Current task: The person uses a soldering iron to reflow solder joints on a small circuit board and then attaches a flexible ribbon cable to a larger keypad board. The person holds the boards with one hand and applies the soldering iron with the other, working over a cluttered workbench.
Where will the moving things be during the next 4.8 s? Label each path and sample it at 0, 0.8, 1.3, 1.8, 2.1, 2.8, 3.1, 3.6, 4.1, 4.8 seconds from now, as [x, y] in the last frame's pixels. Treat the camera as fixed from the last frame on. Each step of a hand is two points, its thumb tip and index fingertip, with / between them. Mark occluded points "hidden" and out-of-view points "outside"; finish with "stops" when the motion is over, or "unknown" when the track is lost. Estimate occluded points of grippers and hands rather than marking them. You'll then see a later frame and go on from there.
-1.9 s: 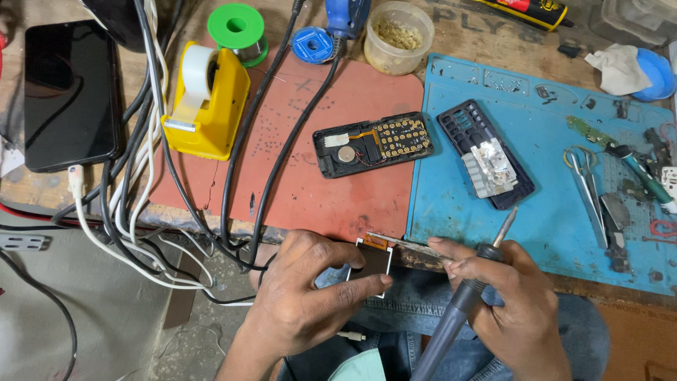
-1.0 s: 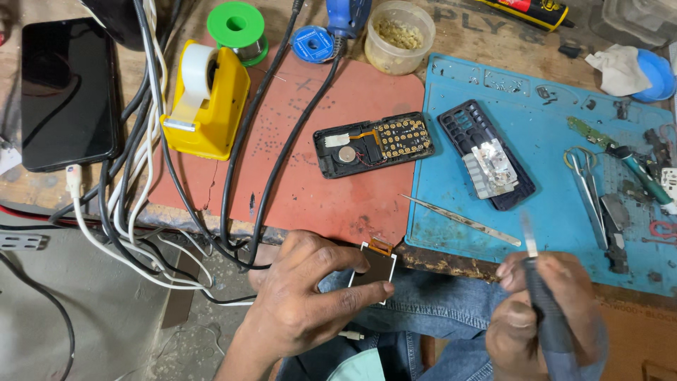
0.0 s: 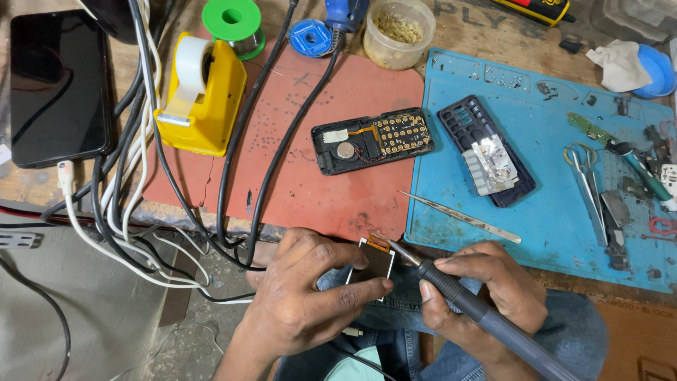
grey soldering iron: [474, 308] [466, 304] [461, 301] [457, 300] [463, 302] [462, 302] [466, 305] [461, 301] stops
right hand: [425, 280]/[447, 260] [415, 279]/[435, 256] [414, 278]/[433, 255] [412, 276]/[432, 254] [414, 278]/[434, 255] [413, 277]/[433, 255] [416, 278]/[436, 256] [412, 275]/[431, 253] [414, 275]/[434, 254] [413, 279]/[434, 259]

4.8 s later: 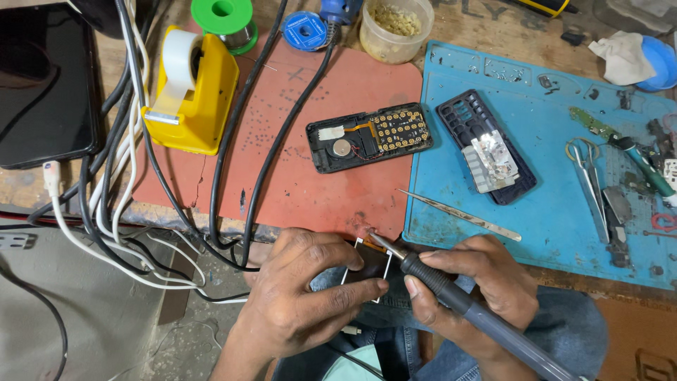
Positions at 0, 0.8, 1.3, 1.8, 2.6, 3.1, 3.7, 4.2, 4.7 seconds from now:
small LCD screen with orange ribbon cable: [369, 266] [361, 265] [356, 239] [356, 239] stops
grey soldering iron: [460, 302] [473, 303] [484, 300] [508, 294] [485, 293] [484, 296] [482, 295] [482, 297] [476, 298]
left hand: [362, 309]/[381, 284] [355, 302]/[368, 281] [326, 274]/[351, 244] [357, 278]/[365, 220] [360, 274]/[361, 221] [359, 273]/[359, 221] [361, 272]/[359, 218] stops
right hand: [411, 275]/[433, 256] [423, 276]/[444, 253] [434, 273]/[459, 246] [449, 275]/[466, 251] [429, 266]/[447, 242] [426, 268]/[447, 247] [426, 271]/[446, 249] [426, 275]/[446, 250] [424, 269]/[442, 248]

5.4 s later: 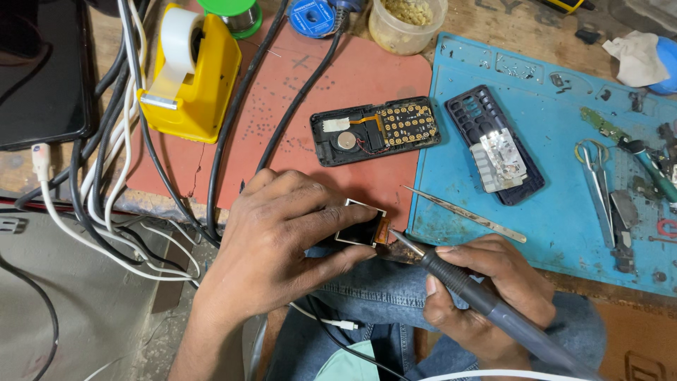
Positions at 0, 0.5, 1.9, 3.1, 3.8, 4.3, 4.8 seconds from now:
grey soldering iron: [482, 300] [495, 318] [514, 304] [497, 259] [497, 261] stops
right hand: [429, 269]/[450, 248] [466, 279]/[514, 278] [483, 283]/[517, 241] [441, 247]/[457, 223] [441, 252]/[457, 225] [442, 254]/[457, 228] [439, 250]/[456, 223]

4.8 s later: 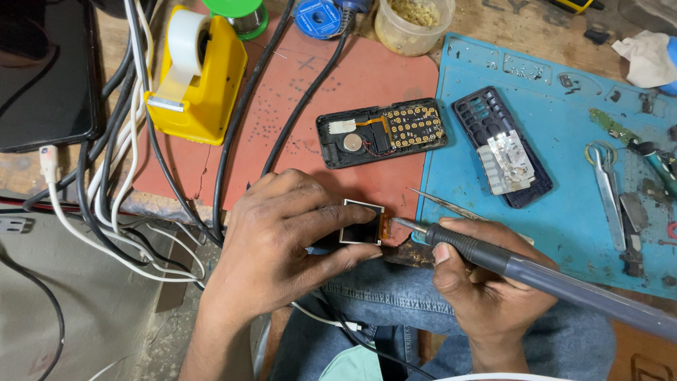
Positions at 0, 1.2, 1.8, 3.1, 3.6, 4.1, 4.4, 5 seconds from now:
small LCD screen with orange ribbon cable: [363, 225] [363, 232] [362, 235] [362, 242] [362, 235] [356, 228] stops
grey soldering iron: [495, 259] [516, 271] [495, 246] outside [576, 329] [485, 333] [474, 340] [463, 338]
thin straight metal tweezers: [470, 215] [471, 220] [466, 207] outside [497, 253] [441, 258] [441, 262] [435, 262]
left hand: [372, 262]/[364, 212] [371, 270]/[363, 222] [372, 274]/[361, 225] [374, 284]/[365, 230] [373, 275]/[365, 224] [373, 258]/[361, 215] stops
right hand: [441, 247]/[458, 221] [483, 245]/[505, 236] [486, 233]/[490, 214] outside [534, 271]/[587, 276] [463, 278]/[502, 293] [457, 286]/[489, 300] [449, 292]/[474, 301]

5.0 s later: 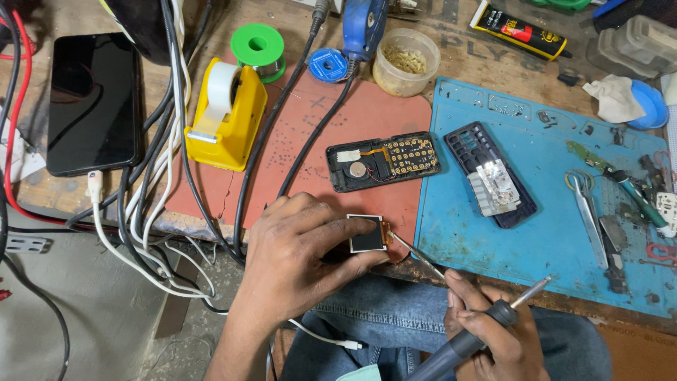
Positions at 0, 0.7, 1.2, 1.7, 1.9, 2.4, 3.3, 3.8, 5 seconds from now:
grey soldering iron: [463, 344] [515, 324] [454, 319] [453, 315] [453, 316] [452, 318] [452, 316] [453, 316] [450, 310]
thin straight metal tweezers: [435, 270] [478, 260] [459, 246] stops
right hand: [449, 303]/[471, 306] [487, 297]/[524, 289] [418, 294]/[441, 265] [414, 286]/[437, 265] [417, 286]/[436, 265] [413, 289]/[435, 263] stops

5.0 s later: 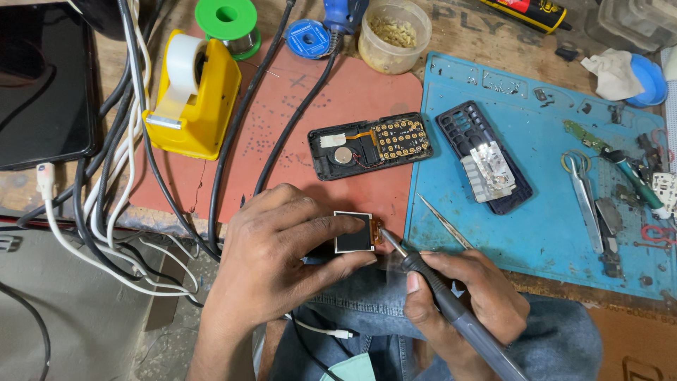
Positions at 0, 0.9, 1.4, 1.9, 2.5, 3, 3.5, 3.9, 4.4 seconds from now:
grey soldering iron: [450, 306] [456, 316] [456, 319] [448, 310] [445, 306] [452, 315] [457, 321] [454, 318] [445, 308]
right hand: [406, 279]/[431, 251] [413, 290]/[435, 262] [413, 292]/[435, 266] [408, 281]/[429, 255] [408, 273]/[430, 252] [412, 280]/[434, 258] [414, 293]/[434, 266] [411, 285]/[434, 260] [407, 275]/[429, 250]

